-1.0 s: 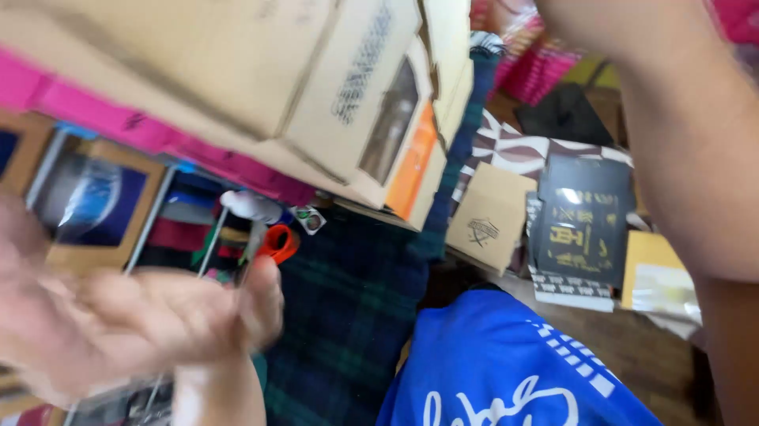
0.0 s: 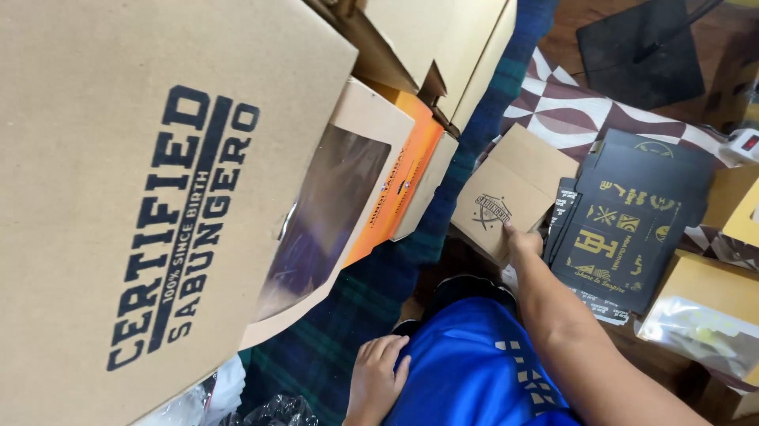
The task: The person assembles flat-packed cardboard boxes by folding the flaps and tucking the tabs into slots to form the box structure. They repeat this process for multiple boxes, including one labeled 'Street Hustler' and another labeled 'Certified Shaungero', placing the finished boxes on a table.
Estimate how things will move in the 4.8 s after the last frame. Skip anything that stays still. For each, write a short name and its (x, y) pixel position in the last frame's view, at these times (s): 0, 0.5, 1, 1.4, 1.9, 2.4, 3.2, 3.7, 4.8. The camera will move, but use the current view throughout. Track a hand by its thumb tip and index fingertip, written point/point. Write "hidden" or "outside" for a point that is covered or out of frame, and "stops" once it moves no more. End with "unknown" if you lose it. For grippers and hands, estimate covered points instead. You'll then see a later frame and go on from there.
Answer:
brown Certified Sabungero cardboard box: (511, 194) (533, 186) (510, 310) (332, 396) (274, 314) (259, 296) (308, 295) (266, 321) (243, 351)
left hand: (408, 353)/(408, 335) (392, 346)/(395, 329) outside/(349, 352) outside/(296, 410) (200, 342)/(179, 334) (185, 334)/(176, 323) (228, 337)/(202, 328) (124, 372)/(116, 370) (325, 420)/(312, 414)
right hand: (504, 219)/(521, 229) (548, 202)/(554, 204) (582, 344)/(578, 314) (368, 375)/(348, 335) (338, 336)/(323, 295) (327, 333)/(307, 279) (392, 250)/(393, 243) (375, 271)/(381, 249) (178, 328)/(176, 343)

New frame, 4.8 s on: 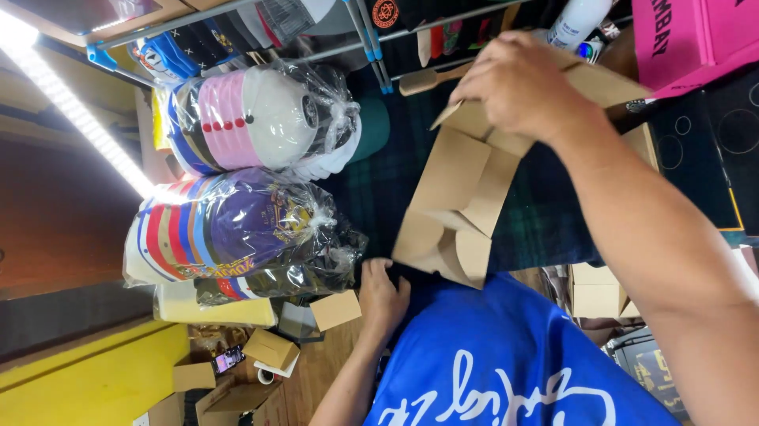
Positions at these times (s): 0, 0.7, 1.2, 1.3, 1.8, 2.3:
brown Certified Sabungero cardboard box: (472, 172) (448, 162) (443, 167) (443, 169) (446, 169) (460, 169)
left hand: (405, 281)/(392, 265) (443, 224)/(436, 187) (398, 234)/(361, 224) (400, 232)/(387, 215) (455, 266)/(437, 226) (420, 256)/(411, 229)
right hand: (481, 92)/(448, 99) (478, 171)/(478, 139) (495, 244)/(486, 213) (513, 233)/(502, 214) (481, 223)/(500, 186) (536, 198)/(537, 204)

